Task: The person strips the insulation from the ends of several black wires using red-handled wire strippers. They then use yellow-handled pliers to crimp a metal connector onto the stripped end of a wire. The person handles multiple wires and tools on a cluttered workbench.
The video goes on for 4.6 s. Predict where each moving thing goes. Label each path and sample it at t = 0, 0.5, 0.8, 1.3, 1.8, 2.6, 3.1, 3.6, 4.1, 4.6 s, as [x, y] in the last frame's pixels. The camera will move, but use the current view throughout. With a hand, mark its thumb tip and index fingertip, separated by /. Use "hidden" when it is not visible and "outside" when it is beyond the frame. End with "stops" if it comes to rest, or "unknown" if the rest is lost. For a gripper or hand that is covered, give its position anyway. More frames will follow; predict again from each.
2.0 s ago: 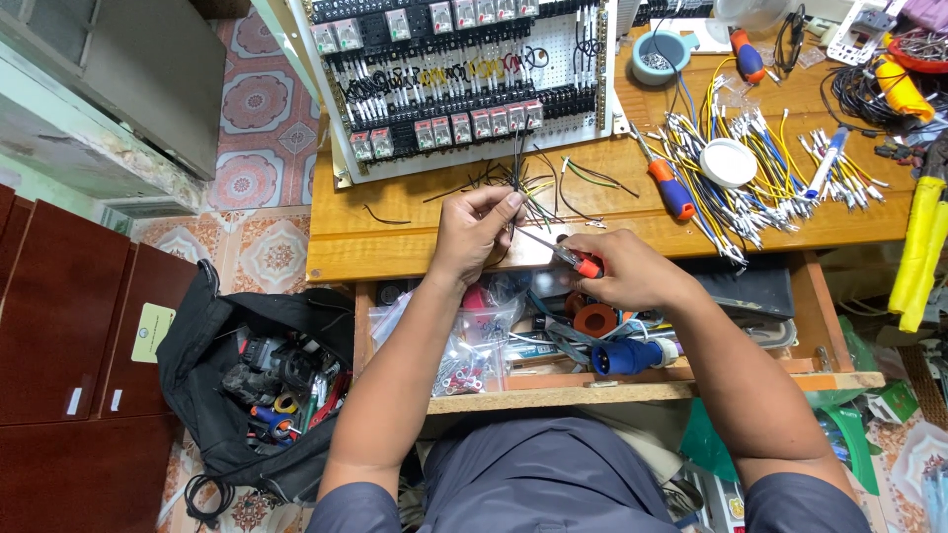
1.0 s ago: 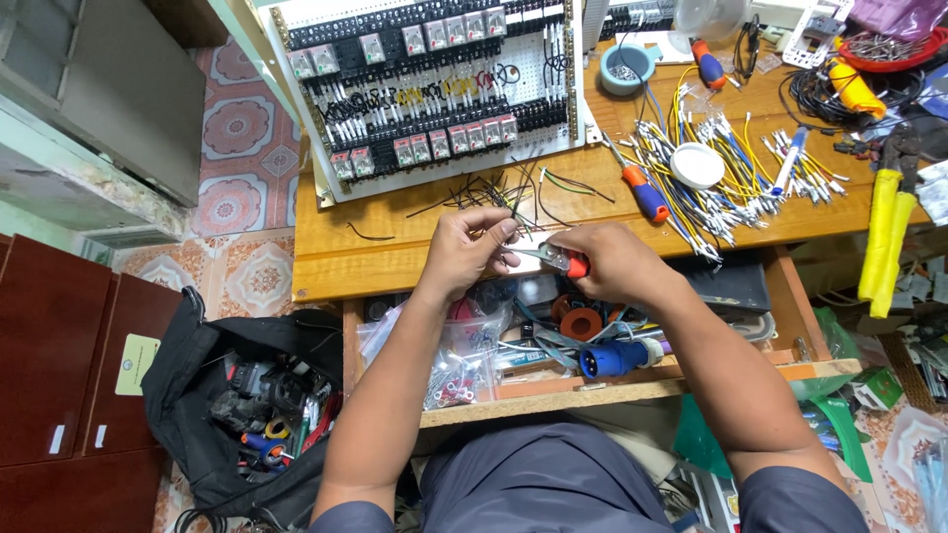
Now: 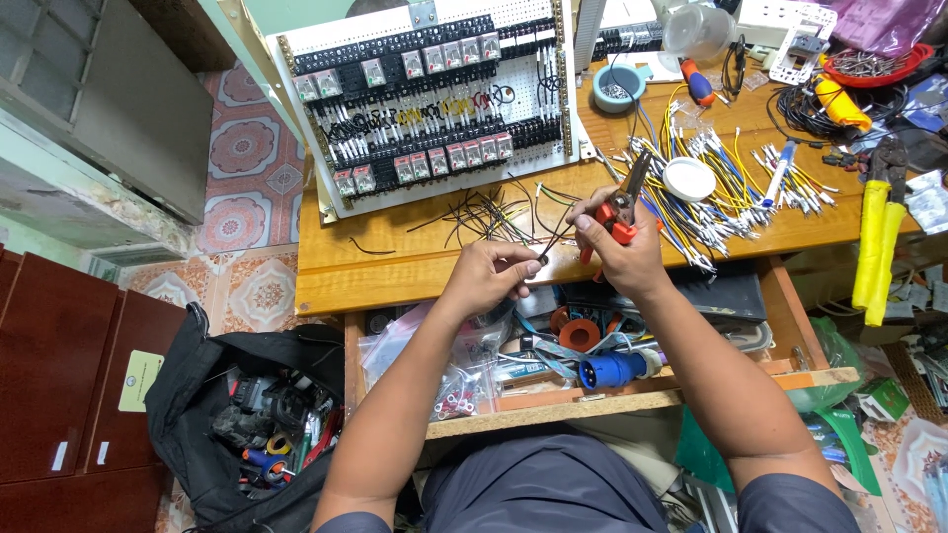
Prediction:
red-handled wire strippers: [618, 216] [645, 198] [602, 223] [564, 255] [588, 239] [586, 241] [586, 249] stops
short black wire: [561, 232] [574, 232] [546, 264] [530, 286] [532, 287] [529, 282] [530, 276] [525, 274] [528, 267] [527, 264]
left hand: [537, 264]/[542, 257] [506, 228]/[494, 219] [512, 231]/[509, 223] [523, 250]/[520, 231] [548, 264]/[545, 245] [545, 270]/[549, 262] [544, 265]/[549, 258] [543, 265]/[548, 259] [541, 256]/[545, 246] [543, 258]/[545, 243]
right hand: [578, 217]/[589, 205] [600, 199]/[613, 187] [560, 241]/[569, 221] [525, 268]/[528, 239] [548, 244]/[556, 222] [549, 246]/[554, 223] [545, 250]/[556, 223] [543, 250]/[551, 228] [547, 245]/[554, 232] [548, 244]/[553, 229]

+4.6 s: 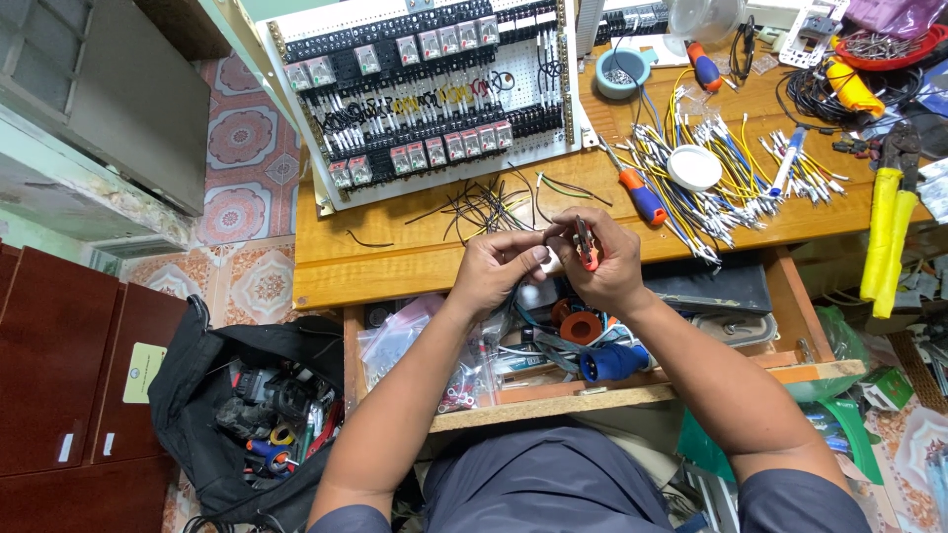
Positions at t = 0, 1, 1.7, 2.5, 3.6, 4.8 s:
red-handled wire strippers: [585, 244] [573, 249] [624, 214] [639, 196] [553, 270] [554, 274]
short black wire: [527, 255] [530, 251] [567, 228] [572, 214] [496, 202] [506, 201]
left hand: [544, 249]/[546, 233] [541, 249]/[543, 237] [541, 253]/[547, 246] [527, 243]/[527, 244] [496, 210]/[502, 215] [501, 222]/[505, 229]
right hand: [548, 234]/[554, 220] [548, 239]/[548, 223] [590, 202]/[598, 190] [594, 199]/[606, 180] [540, 293]/[542, 286] [536, 295]/[533, 282]

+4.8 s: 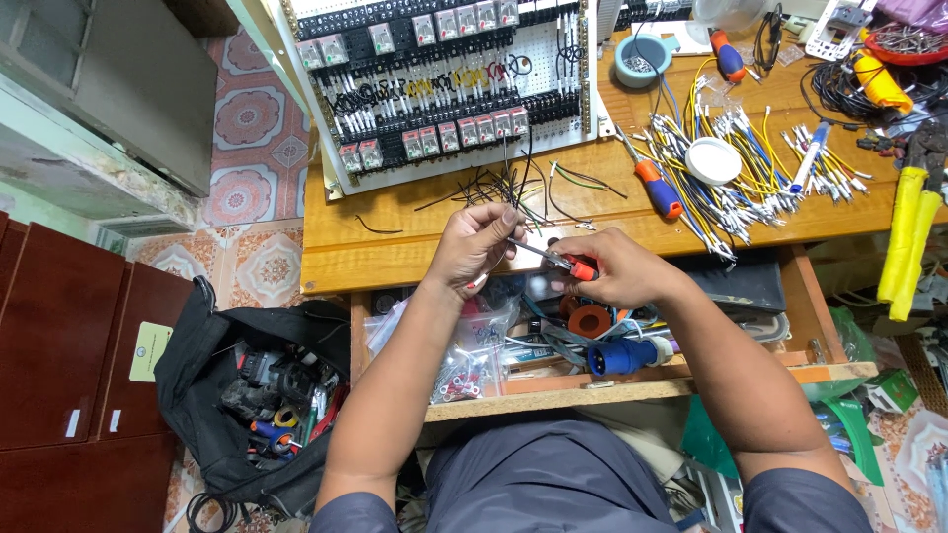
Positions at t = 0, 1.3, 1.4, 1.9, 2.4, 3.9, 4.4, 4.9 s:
red-handled wire strippers: [569, 265] [608, 217] [620, 204] [651, 186] [653, 184] [610, 213] [627, 199] [637, 193]
short black wire: [521, 190] [564, 224] [572, 220] [589, 225] [588, 222] [555, 224] [557, 222] [564, 220]
left hand: [515, 211]/[519, 218] [535, 222]/[534, 226] [545, 232]/[544, 234] [537, 222]/[537, 232] [524, 205]/[520, 228] [508, 207]/[514, 214] [536, 218]/[527, 193] [556, 232]/[546, 210]
right hand: [550, 286]/[546, 273] [573, 238]/[575, 213] [574, 219]/[581, 192] [609, 188]/[618, 176] [612, 186]/[619, 173] [568, 219]/[573, 195] [578, 210]/[586, 187] [587, 202]/[596, 181]

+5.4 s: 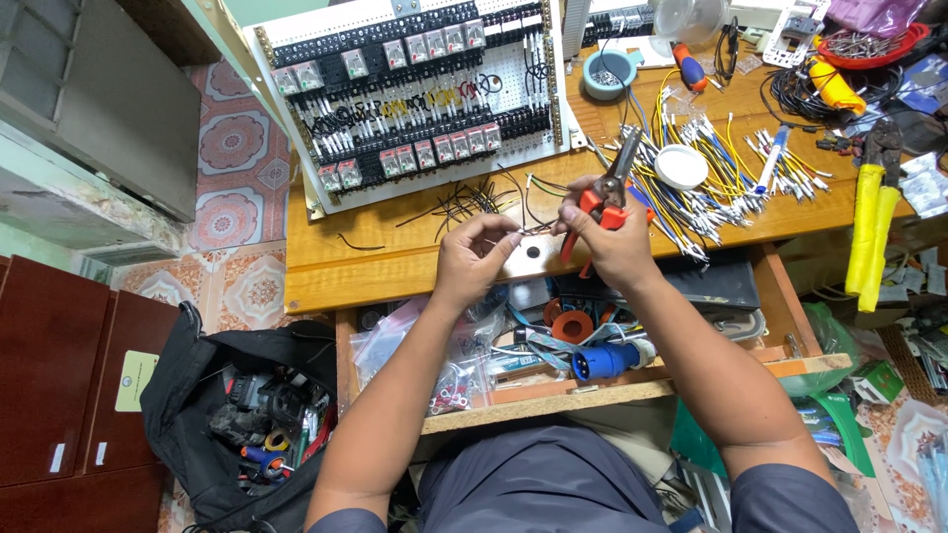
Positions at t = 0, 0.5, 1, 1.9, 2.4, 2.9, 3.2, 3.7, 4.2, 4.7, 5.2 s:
red-handled wire strippers: [609, 198] [679, 165] [673, 167] [593, 223] [551, 244] [541, 258] [539, 259] [537, 266] [538, 273] [538, 287] [536, 286]
short black wire: [539, 228] [572, 211] stops
left hand: [520, 235]/[516, 224] [517, 203]/[514, 200] [546, 190]/[550, 188] [552, 249]/[555, 244] [504, 226]/[503, 220] [508, 234]/[509, 231] [506, 235]/[508, 233] [506, 240]/[508, 239] [511, 251]/[510, 225] [504, 265]/[505, 249] [505, 269]/[510, 252]
right hand: [559, 209]/[568, 186] [635, 158]/[648, 141] [630, 157]/[646, 147] [549, 230]/[559, 203] [538, 270]/[514, 225] [528, 283]/[506, 240] [525, 282]/[501, 239] [520, 284]/[509, 238] [524, 293]/[508, 250] [531, 309]/[518, 276] [526, 300]/[519, 279]

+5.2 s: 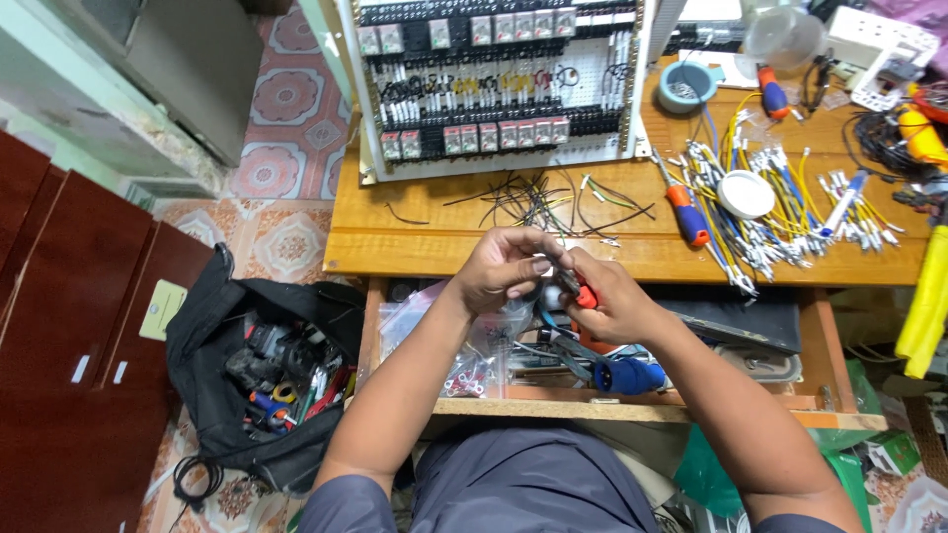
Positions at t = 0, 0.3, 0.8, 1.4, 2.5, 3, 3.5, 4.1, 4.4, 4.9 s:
red-handled wire strippers: [578, 287] [581, 277] [584, 271] [580, 274] [588, 260] [622, 227] [616, 224] [615, 238] [596, 244] [577, 244]
left hand: [554, 264]/[561, 249] [541, 236]/[548, 222] [330, 146]/[330, 127] [320, 179]/[322, 170] [264, 134]/[267, 114] [417, 153]/[425, 146] [522, 192]/[526, 185] [534, 214]/[539, 214] [539, 221]/[542, 217] [544, 229]/[546, 225]
right hand: [565, 300]/[562, 277] [570, 295]/[562, 269] [575, 291]/[562, 263] [568, 291]/[560, 261] [570, 290]/[570, 249] [609, 248]/[605, 188] [641, 236]/[600, 196] [602, 259]/[602, 194] [585, 261]/[587, 200] [564, 273]/[565, 218]

